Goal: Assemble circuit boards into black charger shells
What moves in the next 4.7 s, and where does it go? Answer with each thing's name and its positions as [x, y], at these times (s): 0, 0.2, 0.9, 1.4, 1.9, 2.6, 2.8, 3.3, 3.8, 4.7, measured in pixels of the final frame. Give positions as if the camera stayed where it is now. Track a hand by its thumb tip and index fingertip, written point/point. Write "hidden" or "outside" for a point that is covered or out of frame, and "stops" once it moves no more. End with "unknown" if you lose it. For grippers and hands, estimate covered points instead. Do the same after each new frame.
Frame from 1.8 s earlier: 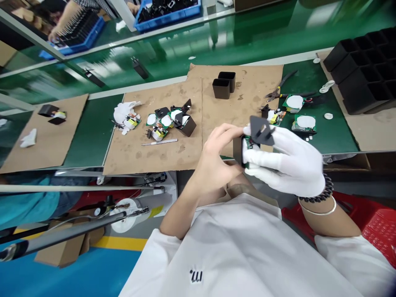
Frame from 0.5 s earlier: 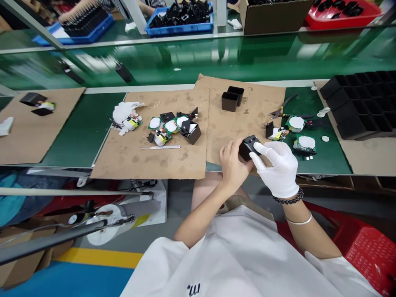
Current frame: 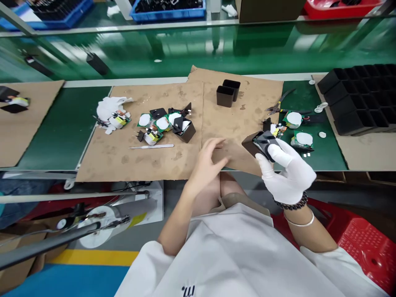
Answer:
black charger shell: [257, 145] [247, 143] [245, 138] [252, 133] [273, 109] [265, 39] [257, 45] [249, 28] stops
green circuit board with plug cap: [262, 142] [248, 142] [245, 143] [252, 141] hidden hidden hidden hidden hidden hidden
black charger shell: [232, 88] [232, 88] [232, 88] [232, 88] [232, 88] [232, 88] [232, 88] [231, 90] [250, 154] [246, 156]
left hand: [230, 157]/[228, 142] [224, 154]/[223, 144] [247, 152]/[246, 138] [228, 144]/[225, 136] [229, 143]/[225, 140] [237, 160]/[242, 158] [240, 170]/[241, 160] [249, 170]/[252, 173] [259, 163]/[246, 136] [255, 166]/[246, 145]
right hand: [250, 154]/[250, 145] [251, 151]/[248, 146] [244, 152]/[239, 146] [250, 148]/[250, 143] [275, 113]/[270, 113] [267, 40]/[275, 33] [257, 51]/[262, 47] [238, 98]/[223, 87] [245, 149]/[244, 140] [279, 132]/[278, 124]

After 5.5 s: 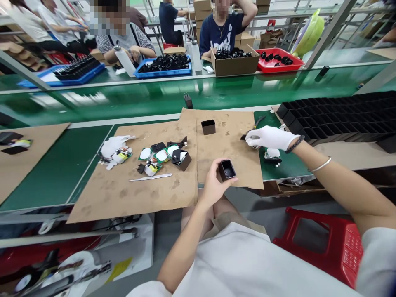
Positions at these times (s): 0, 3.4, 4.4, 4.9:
black charger shell: [227, 171] [218, 174] stops
green circuit board with plug cap: [252, 139] [230, 182] hidden hidden
left hand: [237, 178]/[226, 161] [223, 179]/[219, 169] stops
right hand: [249, 144]/[249, 145] [219, 200]/[234, 180] unknown

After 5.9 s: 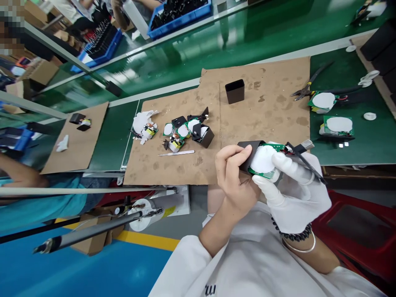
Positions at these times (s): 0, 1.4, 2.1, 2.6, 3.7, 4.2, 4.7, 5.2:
black charger shell: [249, 157] [237, 162] [265, 145] [257, 142] [261, 141] [271, 127] [255, 54] [217, 41]
green circuit board with plug cap: [265, 160] [255, 150] [272, 138] [267, 137] [273, 138] hidden hidden hidden
green circuit board with plug cap: [373, 11] [373, 11] [373, 11] [373, 11] [373, 11] [373, 11] [373, 11] [184, 46]
left hand: [259, 163]/[253, 149] [264, 163]/[252, 145] [276, 151]/[266, 124] [268, 150]/[264, 134] [232, 150]/[232, 141] [234, 151]/[238, 146] [236, 151]/[242, 146] [236, 153]/[243, 144]
right hand: [253, 173]/[277, 151] [294, 156]/[293, 136] [264, 149]/[266, 119] [268, 144]/[263, 136] [271, 147]/[277, 141] [294, 129]/[275, 134] [265, 58]/[266, 62] [215, 59]/[211, 47]

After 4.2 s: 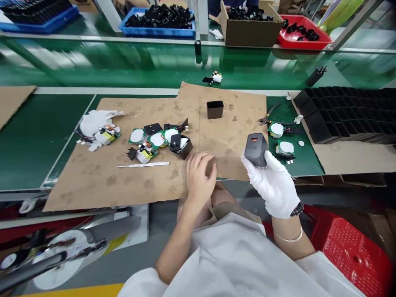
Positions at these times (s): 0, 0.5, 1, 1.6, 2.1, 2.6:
black charger shell: [256, 149] [236, 86] [206, 66] stops
black charger shell: [215, 110] [215, 110] [215, 110] [215, 110] [215, 108] [237, 152]
green circuit board with plug cap: [215, 78] [215, 78] [193, 76] [239, 110] [249, 112] [253, 110]
left hand: [212, 164]/[216, 159] [214, 164]/[219, 160] [214, 166]/[221, 157] [221, 156]/[223, 146] [216, 112]/[218, 108] [243, 163]/[238, 132]
right hand: [263, 148]/[249, 151] [240, 90]/[241, 93] [196, 76]/[194, 65] [235, 107]/[242, 105] [251, 120]/[244, 111] [244, 104]/[246, 107]

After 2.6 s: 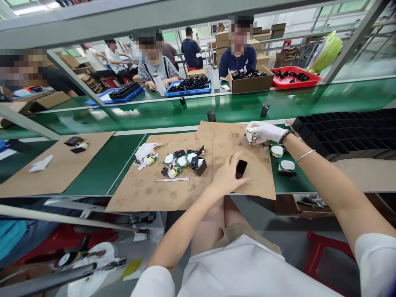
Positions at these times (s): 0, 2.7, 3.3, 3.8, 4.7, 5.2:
black charger shell: [241, 169] [242, 182] [242, 182] [238, 178] [237, 191] [236, 186]
green circuit board with plug cap: [252, 136] hidden hidden hidden [236, 188] [237, 184]
left hand: [247, 178]/[241, 153] [244, 190]/[243, 176] [241, 188]/[241, 180] [244, 181]/[238, 176] [239, 212]/[229, 187] [245, 198]/[233, 176]

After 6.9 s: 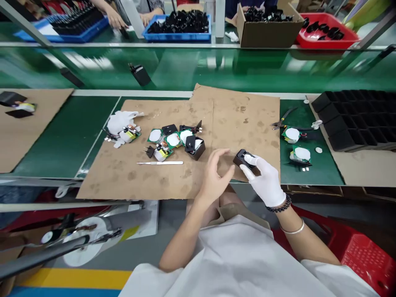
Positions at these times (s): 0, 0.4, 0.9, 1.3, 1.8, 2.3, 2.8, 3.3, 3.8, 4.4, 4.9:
black charger shell: [243, 159] [252, 166] [252, 162] [252, 161] [272, 161] [283, 179] [283, 158] [264, 75] stops
green circuit board with plug cap: [246, 157] [251, 163] [250, 160] [250, 158] [270, 153] hidden hidden hidden hidden hidden hidden
left hand: [233, 165]/[232, 152] [259, 170]/[252, 151] [259, 170]/[254, 150] [259, 170]/[253, 148] [242, 168]/[236, 149] [246, 179]/[247, 169] [245, 177]/[245, 177] [231, 200]/[243, 189] [198, 181]/[210, 176] [194, 168]/[215, 165] unknown
right hand: [243, 166]/[241, 158] [250, 175]/[247, 157] [252, 173]/[247, 157] [251, 171]/[245, 157] [256, 162]/[256, 155] [272, 150]/[259, 150] [274, 129]/[256, 129] [259, 77]/[263, 70] [290, 96]/[290, 87] outside unknown

